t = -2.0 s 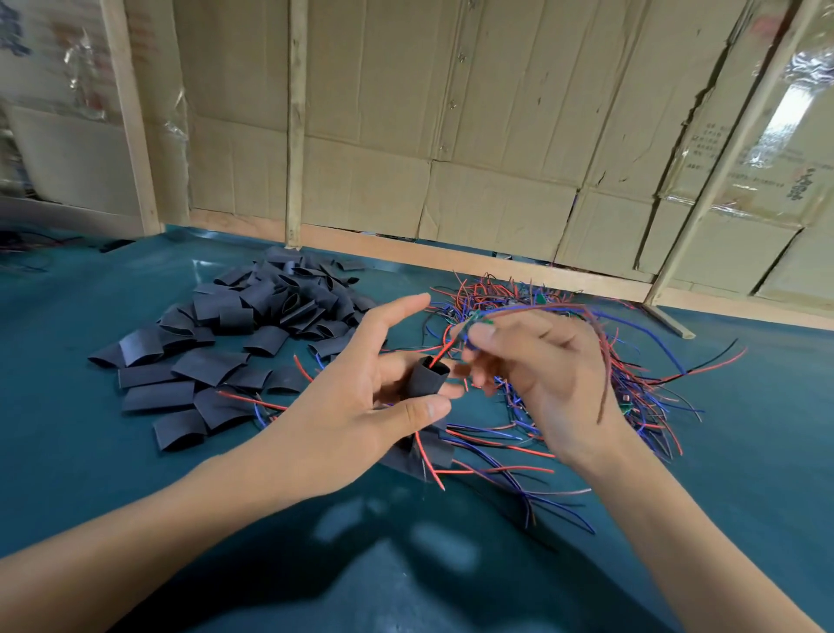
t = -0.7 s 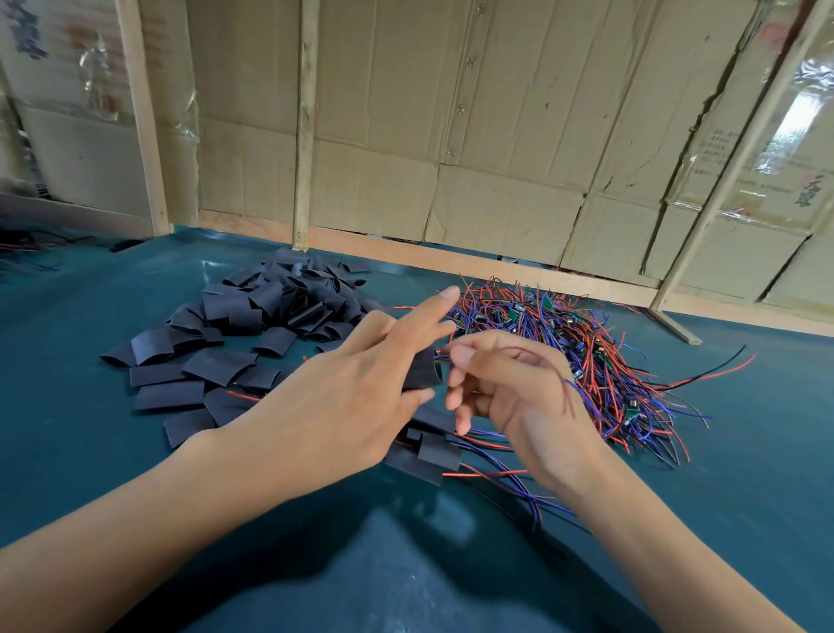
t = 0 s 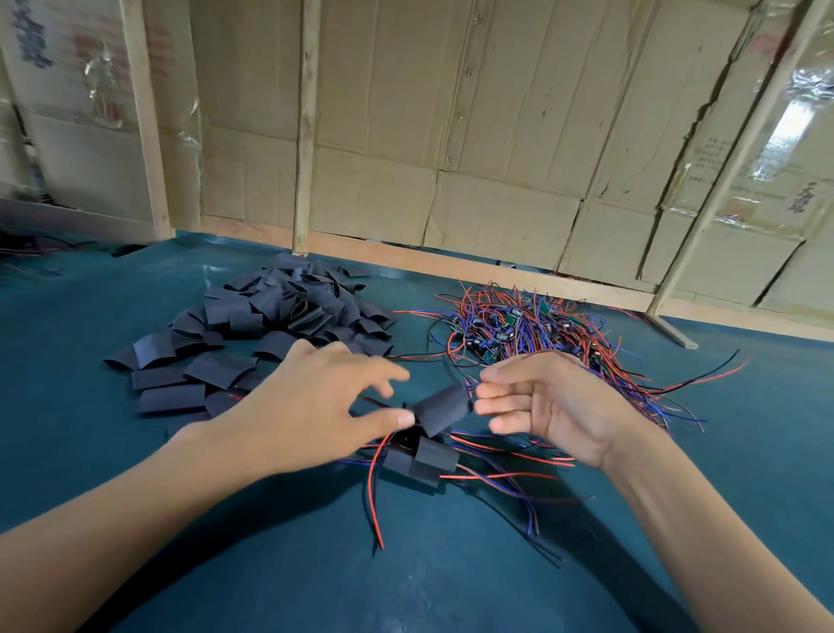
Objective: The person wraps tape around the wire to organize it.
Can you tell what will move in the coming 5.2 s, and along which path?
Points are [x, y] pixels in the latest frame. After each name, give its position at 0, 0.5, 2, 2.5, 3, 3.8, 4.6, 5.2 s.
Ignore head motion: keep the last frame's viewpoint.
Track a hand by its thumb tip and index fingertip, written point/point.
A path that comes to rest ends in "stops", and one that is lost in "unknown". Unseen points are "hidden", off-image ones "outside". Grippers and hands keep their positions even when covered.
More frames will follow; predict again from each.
black heat-shrink sleeve: [442, 409] [435, 421] [441, 430] stops
small circuit board with wires: [442, 409] [435, 421] [441, 430] stops
black heat-shrink sleeve: hidden hidden [272, 313] [307, 305] [313, 299] [323, 305] [406, 351] [371, 362]
small circuit board with wires: hidden hidden hidden hidden [567, 343] [602, 333] [512, 372] [464, 417]
left hand: [414, 415]/[410, 379] [364, 382]/[381, 386] [290, 306]/[281, 311] [308, 324]/[307, 286] [318, 318]/[315, 277] [315, 328]/[324, 292] [393, 374]/[400, 333] [364, 384]/[360, 367]
right hand: [487, 382]/[480, 383] [528, 437]/[521, 432] [605, 447]/[594, 453] [520, 391]/[535, 407] [551, 342]/[549, 334] [593, 344]/[613, 273] [523, 383]/[513, 364] [459, 417]/[449, 420]

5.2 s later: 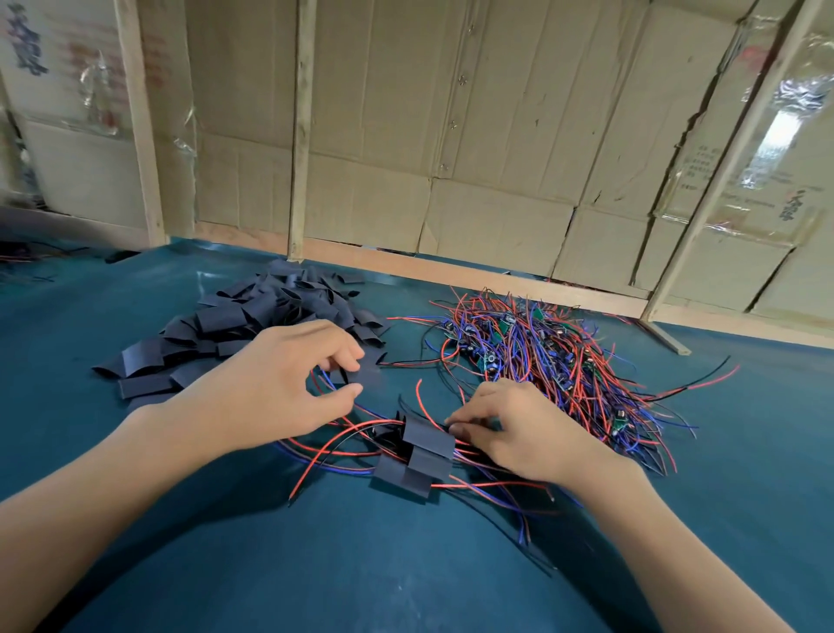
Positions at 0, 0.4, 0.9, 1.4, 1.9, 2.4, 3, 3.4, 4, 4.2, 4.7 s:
black heat-shrink sleeve: [362, 369] [365, 363] [338, 373] [340, 377] [357, 360] [394, 382] [399, 384] [406, 385] [405, 397] [406, 402] [407, 383]
small circuit board with wires: [456, 424] [466, 439] [477, 410] [455, 396] [467, 393] [470, 372] [474, 438] [492, 472] [479, 472] [482, 449] [444, 380]
left hand: [355, 392]/[351, 375] [358, 381]/[347, 365] [328, 393]/[318, 390] [350, 391]/[354, 358] [368, 383]/[382, 326] [391, 405]/[408, 356] [399, 405]/[409, 355] [403, 407]/[413, 355] [400, 416]/[413, 370] [404, 419]/[414, 376] [406, 402]/[416, 354]
right hand: [452, 425]/[442, 428] [458, 447]/[455, 442] [474, 407]/[468, 406] [455, 389]/[455, 399] [471, 386]/[472, 396] [459, 362]/[451, 374] [430, 389]/[440, 384] [437, 391]/[441, 373] [482, 484]/[479, 462] [485, 455]/[484, 441] [450, 402]/[443, 384]

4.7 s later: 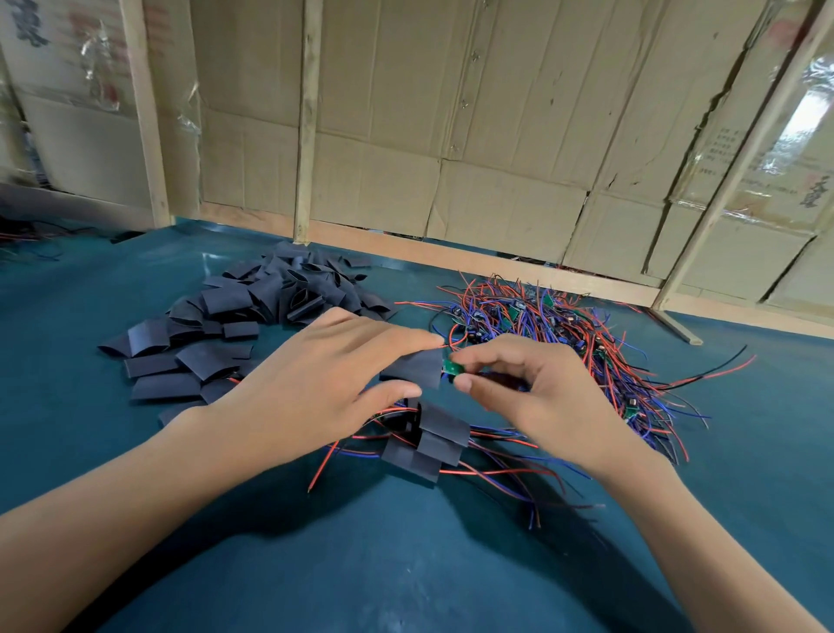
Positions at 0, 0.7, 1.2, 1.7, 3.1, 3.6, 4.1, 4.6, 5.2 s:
black heat-shrink sleeve: [414, 368] [407, 365] [403, 356] [405, 362] [420, 413] stops
small circuit board with wires: [452, 365] [441, 365] [438, 360] [432, 359] [420, 413] stops
black heat-shrink sleeve: hidden hidden hidden hidden hidden hidden [288, 299] [370, 338] [380, 401]
small circuit board with wires: hidden hidden hidden hidden hidden hidden [546, 288] [580, 295] [475, 343]
left hand: [416, 385]/[426, 337] [403, 382]/[416, 332] [410, 378]/[423, 306] [410, 390]/[422, 315] [282, 338]/[257, 330] [263, 331]/[255, 294] [298, 313]/[303, 256] [393, 353]/[406, 288] [445, 417]/[441, 433]
right hand: [461, 387]/[453, 368] [450, 380]/[452, 365] [452, 374]/[448, 351] [457, 363]/[443, 360] [562, 386]/[549, 383] [493, 347]/[513, 354] [535, 297]/[542, 289] [586, 279]/[584, 302] [457, 349]/[446, 365]

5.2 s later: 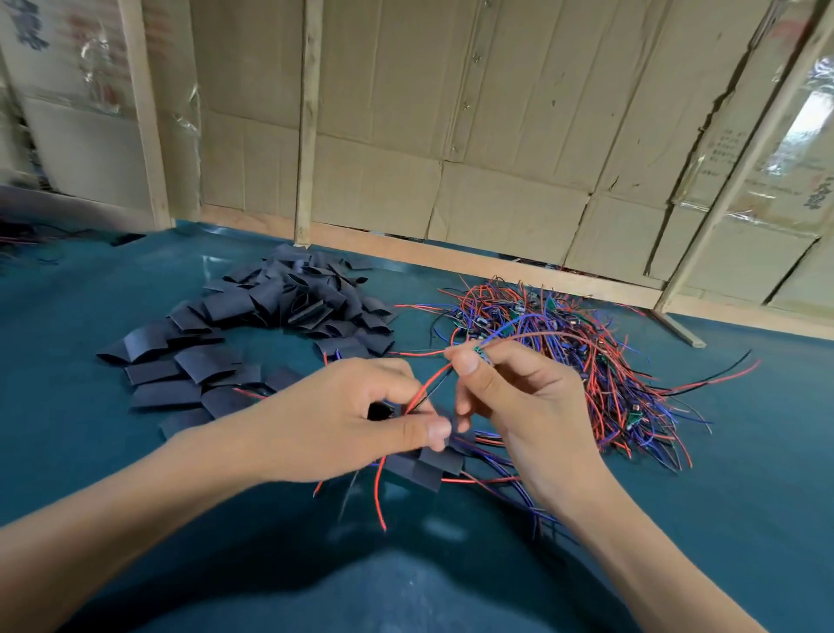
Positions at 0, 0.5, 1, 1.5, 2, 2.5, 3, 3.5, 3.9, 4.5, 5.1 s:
black heat-shrink sleeve: [382, 411] [360, 374] [365, 389] [392, 369] [401, 386] [408, 391] [412, 406] [436, 374] [457, 358] [445, 369] [466, 357]
small circuit board with wires: [478, 352] [505, 326] [570, 352] [597, 356] [545, 371] [516, 363] [537, 388] [529, 406] [506, 382] [493, 380] [490, 359]
left hand: [448, 428]/[443, 443] [418, 362]/[430, 393] [420, 375]/[420, 387] [420, 383]/[430, 309] [431, 404]/[449, 326] [431, 435]/[445, 297] [450, 335]/[412, 375] [402, 364]/[386, 381] [417, 363]/[424, 338] [414, 355]/[406, 387] [410, 336]/[404, 366]
right hand: [460, 360]/[448, 374] [479, 353]/[470, 347] [485, 343]/[461, 359] [503, 335]/[474, 339] [437, 383]/[425, 381] [398, 412]/[409, 349] [393, 448]/[397, 412] [422, 397]/[416, 355] [445, 379]/[443, 335] [430, 395]/[437, 343] [452, 377]/[455, 336]

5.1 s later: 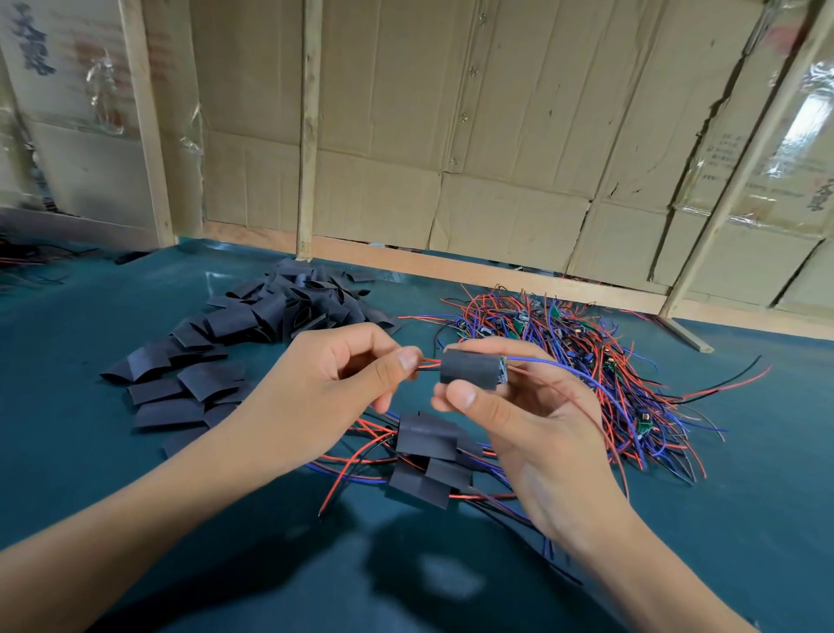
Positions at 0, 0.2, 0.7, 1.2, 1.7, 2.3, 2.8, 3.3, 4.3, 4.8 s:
black heat-shrink sleeve: [470, 369] [470, 369] [461, 373] [451, 384] [426, 437] stops
small circuit board with wires: [495, 371] [473, 369] [461, 373] [451, 384] [426, 437] stops
black heat-shrink sleeve: hidden hidden hidden hidden hidden hidden hidden hidden [321, 328] [393, 384]
small circuit board with wires: hidden hidden hidden hidden hidden hidden hidden hidden [573, 287] [488, 343]
left hand: [413, 351]/[408, 381] [411, 350]/[403, 379] [402, 352]/[398, 382] [392, 362]/[384, 388] [384, 411]/[371, 416] [363, 479]/[349, 470] [293, 327]/[279, 299] [240, 349]/[194, 331] [359, 310]/[309, 343] [455, 378]/[448, 399]
right hand: [457, 393]/[459, 350] [459, 395]/[455, 351] [453, 403]/[451, 360] [494, 347]/[455, 362] [571, 369]/[594, 392] [417, 508]/[403, 413] [533, 354]/[531, 326] [501, 361]/[504, 350] [568, 296]/[563, 274] [492, 352]/[477, 324]

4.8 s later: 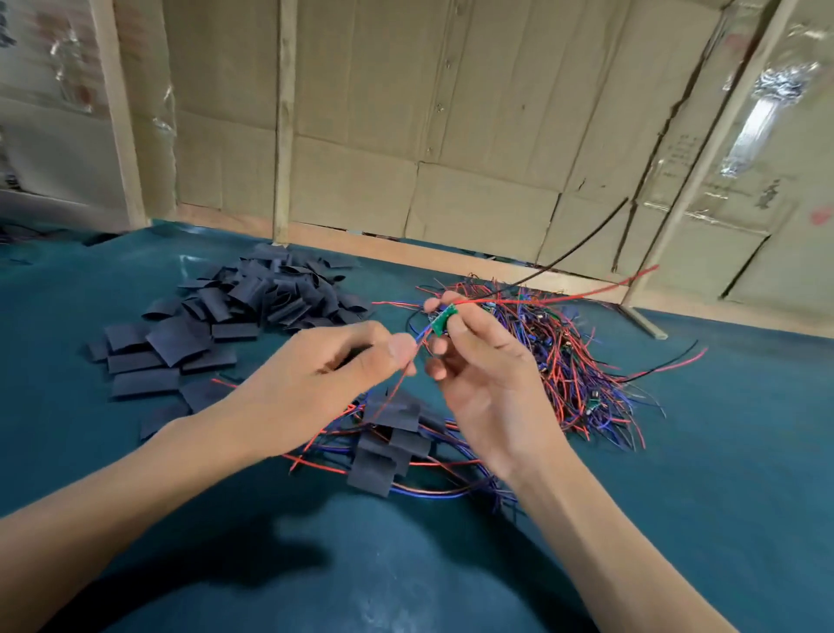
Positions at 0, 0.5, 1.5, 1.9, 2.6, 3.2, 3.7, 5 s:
black heat-shrink sleeve: [354, 355] [357, 355] [354, 333] [354, 333] [352, 331] [358, 350] [368, 343] [362, 355]
small circuit board with wires: [443, 320] [415, 323] [543, 293] [550, 290] [542, 292] [473, 319] [434, 331] [393, 350]
left hand: [408, 349]/[407, 371] [405, 343]/[386, 378] [375, 352]/[376, 310] [372, 350]/[378, 320] [374, 342]/[377, 311] [383, 365]/[380, 329] [386, 363]/[380, 336] [387, 378]/[382, 328]
right hand: [448, 329]/[435, 304] [414, 336]/[396, 345] [512, 310]/[487, 321] [519, 308]/[490, 319] [513, 311]/[482, 310] [448, 335]/[421, 333] [438, 313]/[407, 346] [406, 358]/[398, 356]

